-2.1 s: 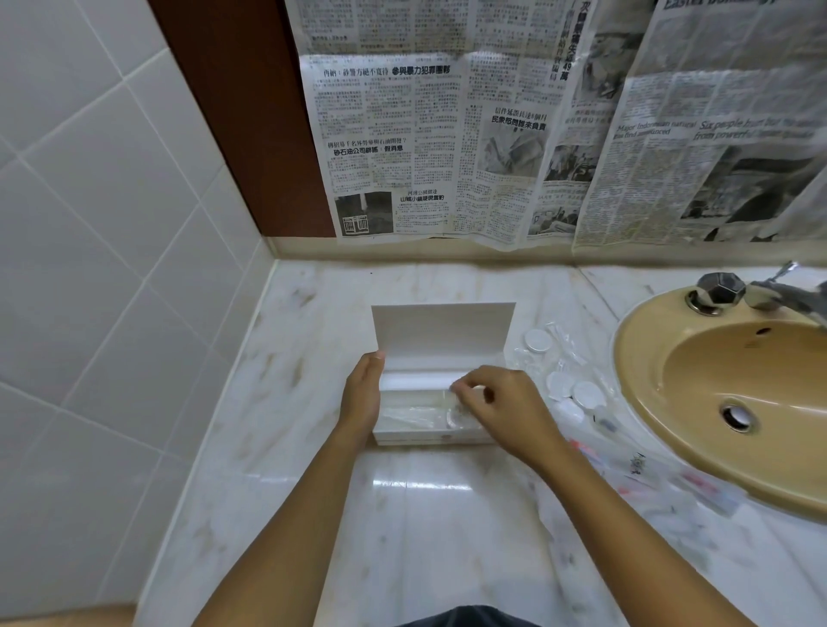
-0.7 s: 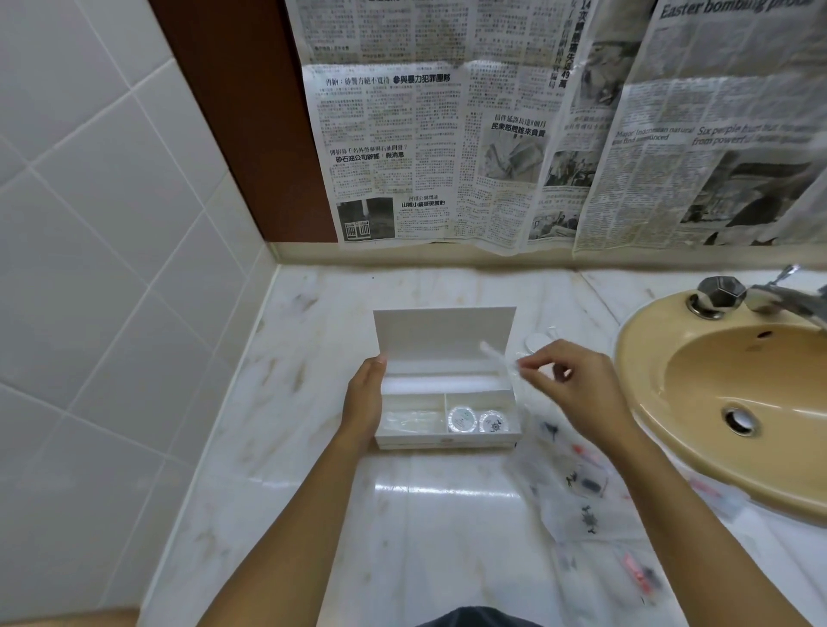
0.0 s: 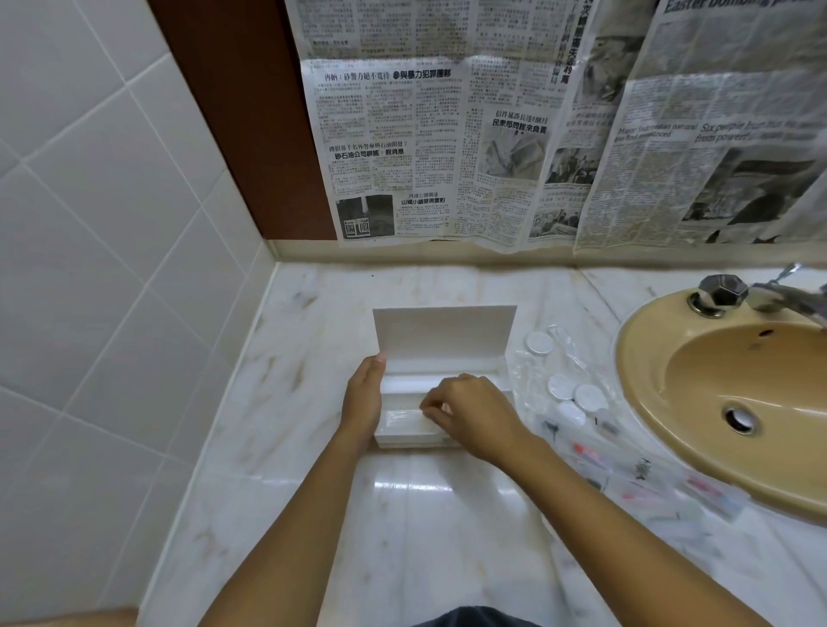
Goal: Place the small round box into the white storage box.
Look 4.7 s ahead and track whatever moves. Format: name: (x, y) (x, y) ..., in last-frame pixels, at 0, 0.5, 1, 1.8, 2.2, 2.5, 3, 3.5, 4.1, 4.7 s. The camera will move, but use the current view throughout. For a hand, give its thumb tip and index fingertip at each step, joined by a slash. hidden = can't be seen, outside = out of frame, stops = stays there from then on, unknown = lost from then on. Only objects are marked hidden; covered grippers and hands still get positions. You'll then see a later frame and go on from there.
small clear plastic packet: hidden hidden (542, 377) (413, 412) (412, 417) (412, 417) (412, 417) (412, 417) hidden hidden
small clear plastic packet: hidden hidden hidden hidden hidden hidden hidden (542, 353) (409, 414) (413, 417)
right hand: (428, 403)/(422, 409) (522, 388)/(540, 385) (561, 382)/(557, 393) (435, 401)/(427, 405) (429, 398)/(424, 387) (518, 356)/(510, 364) (525, 389)/(530, 373) (564, 361)/(561, 357) (424, 409)/(421, 404) (524, 381)/(539, 381)

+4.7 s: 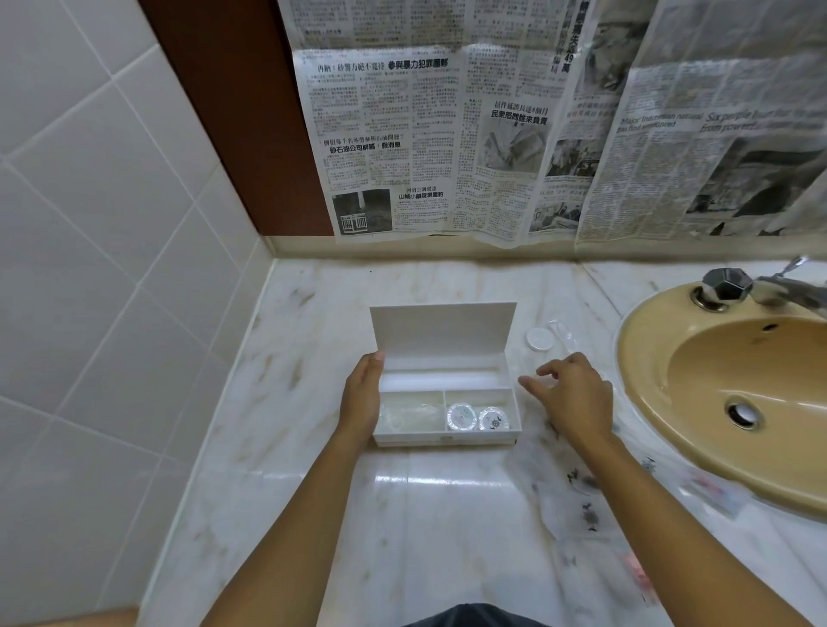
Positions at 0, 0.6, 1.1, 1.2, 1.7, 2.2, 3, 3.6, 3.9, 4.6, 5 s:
small clear plastic packet: hidden (545, 338) (416, 406) (406, 414) (410, 415) (410, 415) hidden hidden hidden hidden hidden
small clear plastic packet: hidden (522, 385) (522, 385) (522, 385) (523, 387) (524, 388) (421, 410) (411, 415) (411, 415) (411, 415) hidden
small clear plastic packet: hidden hidden hidden hidden hidden hidden hidden hidden (580, 362) (512, 367) (403, 411)
right hand: (524, 378)/(539, 378) (560, 350)/(552, 350) (440, 405)/(429, 402) (431, 405)/(418, 403) (495, 361)/(488, 369) (533, 387)/(535, 386) (447, 410)/(443, 405) (502, 368)/(492, 362) (585, 378)/(600, 367) (521, 350)/(520, 343) (408, 397)/(401, 401)

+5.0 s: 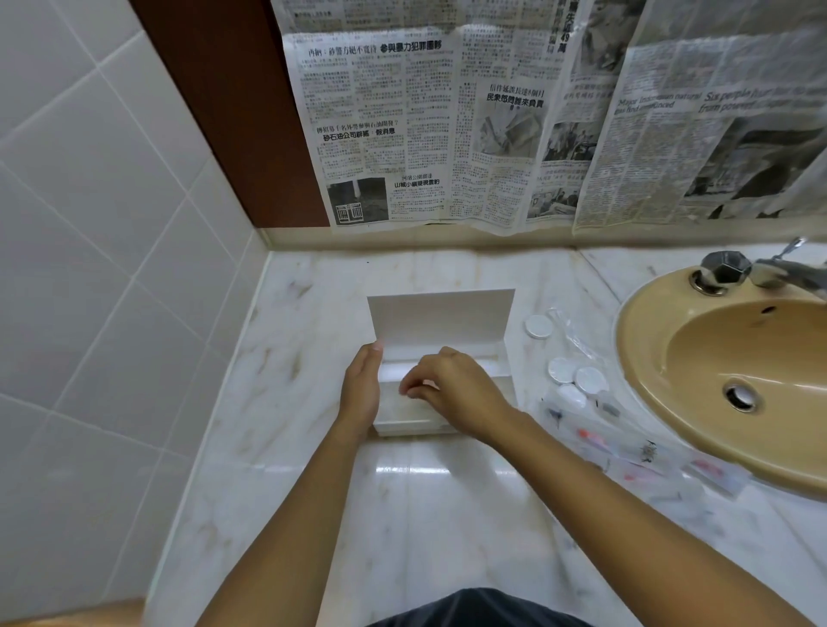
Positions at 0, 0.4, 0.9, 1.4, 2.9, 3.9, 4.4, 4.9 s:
small clear plastic packet: (579, 345) (579, 345) (576, 346) (573, 347) (454, 362) (413, 405) (413, 405) hidden
small clear plastic packet: (561, 321) (561, 321) (561, 321) (561, 321) (561, 321) (574, 335) (489, 363) (403, 399)
right hand: (408, 386)/(401, 390) (396, 394)/(397, 385) (558, 337)/(560, 325) (596, 353)/(585, 346) (475, 349)/(464, 348) (586, 342)/(584, 331) (512, 377)/(501, 371) (420, 397)/(411, 400)

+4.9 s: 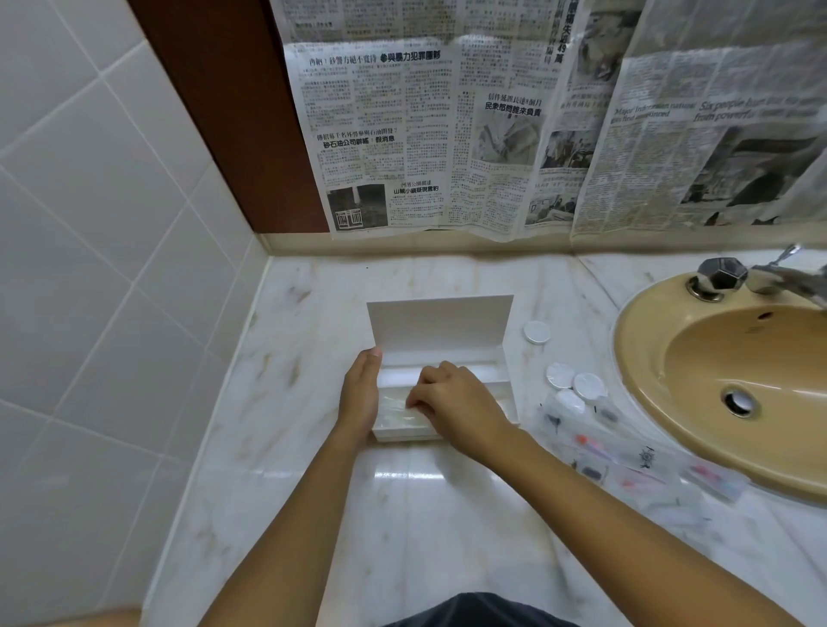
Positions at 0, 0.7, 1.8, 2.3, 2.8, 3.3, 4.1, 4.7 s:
small round white box: (560, 375) hidden (516, 358) (492, 411) (492, 411) (492, 411) (492, 411) hidden
small round white box: (570, 402) hidden hidden hidden hidden (570, 401) (506, 382) (490, 408)
right hand: (419, 403)/(410, 405) (552, 373)/(554, 357) (534, 355)/(527, 346) (486, 400)/(484, 402) (562, 372)/(551, 360) (569, 413)/(565, 388) (533, 387)/(521, 386) (498, 399)/(494, 398)

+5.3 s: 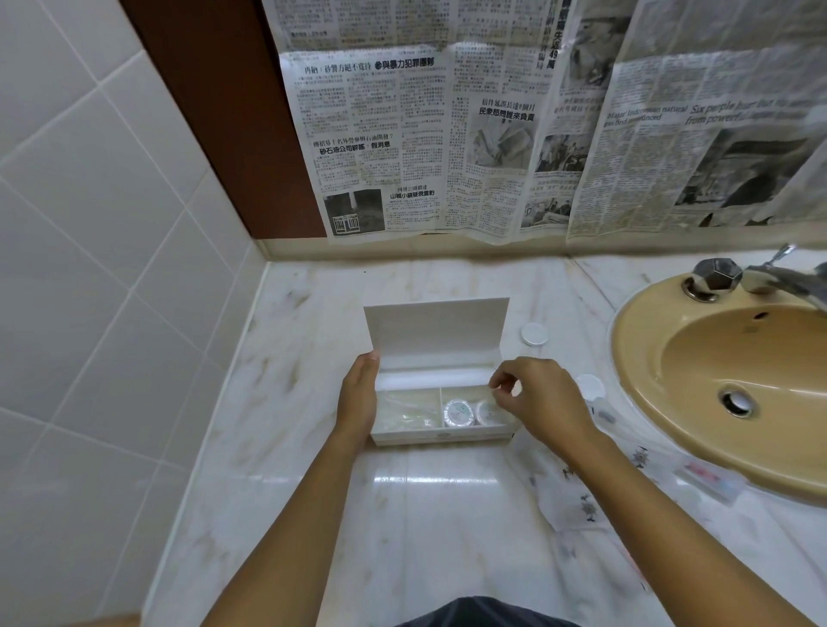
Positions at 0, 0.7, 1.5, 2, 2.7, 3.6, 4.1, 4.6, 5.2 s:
small round white box: (589, 387) (589, 382) (495, 397) (491, 410) (493, 411) hidden hidden hidden hidden
small round white box: hidden hidden (587, 388) (587, 388) (584, 388) (490, 410) stops
small round white box: (534, 334) (534, 334) (534, 334) (534, 334) (534, 334) (534, 334) (534, 334) (534, 337) (504, 383)
right hand: (502, 389)/(493, 389) (582, 387)/(593, 375) (492, 386)/(489, 386) (489, 401)/(492, 397) (573, 396)/(585, 383) (496, 396)/(493, 394) (540, 340)/(542, 324) (533, 340)/(539, 336) (522, 383)/(515, 371)

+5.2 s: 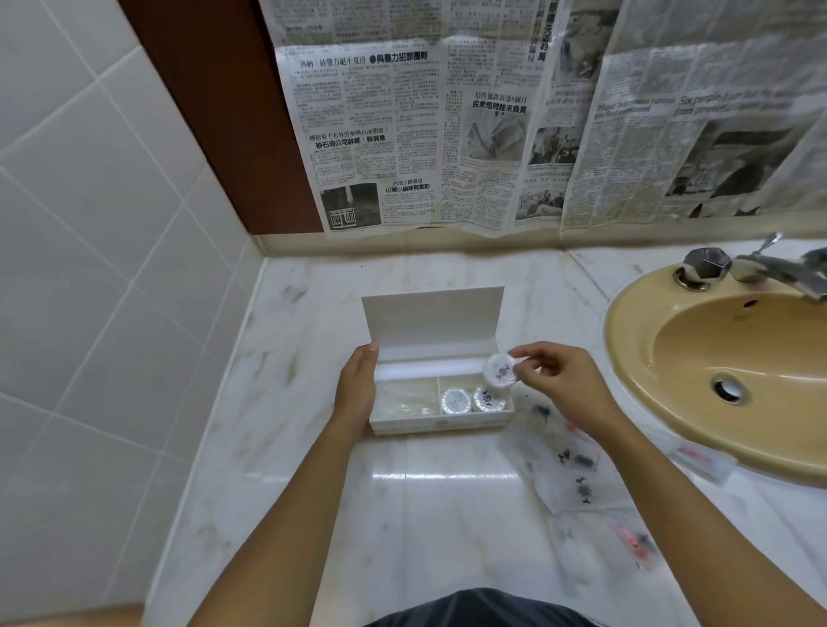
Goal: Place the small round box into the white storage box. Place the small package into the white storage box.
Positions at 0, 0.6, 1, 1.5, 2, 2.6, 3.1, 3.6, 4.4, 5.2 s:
small round white box: (500, 370) (491, 395) (491, 395) (491, 395) (491, 395) (491, 395) (491, 395) (491, 395) (491, 395) hidden
long frosted toiletry packet: (565, 486) (565, 486) (565, 486) (570, 485) (536, 337) (408, 363) (400, 367) (422, 369) (422, 369) hidden
long frosted toiletry packet: hidden hidden hidden hidden hidden hidden hidden hidden (580, 352) (403, 363)
left hand: (373, 347)/(384, 344) (374, 346)/(385, 345) (375, 347)/(384, 347) (371, 356)/(374, 348) (370, 354)/(378, 348) (369, 349)/(385, 352) (371, 345)/(388, 351) (369, 346)/(383, 361) (369, 346)/(380, 367) (368, 344)/(384, 359)
right hand: (517, 369)/(510, 358) (487, 393)/(493, 376) (525, 400)/(510, 388) (595, 506)/(584, 481) (543, 342)/(539, 338) (419, 359)/(413, 356) (426, 364)/(420, 364) (475, 356)/(462, 354) (575, 352)/(579, 353) (444, 376)/(434, 373)

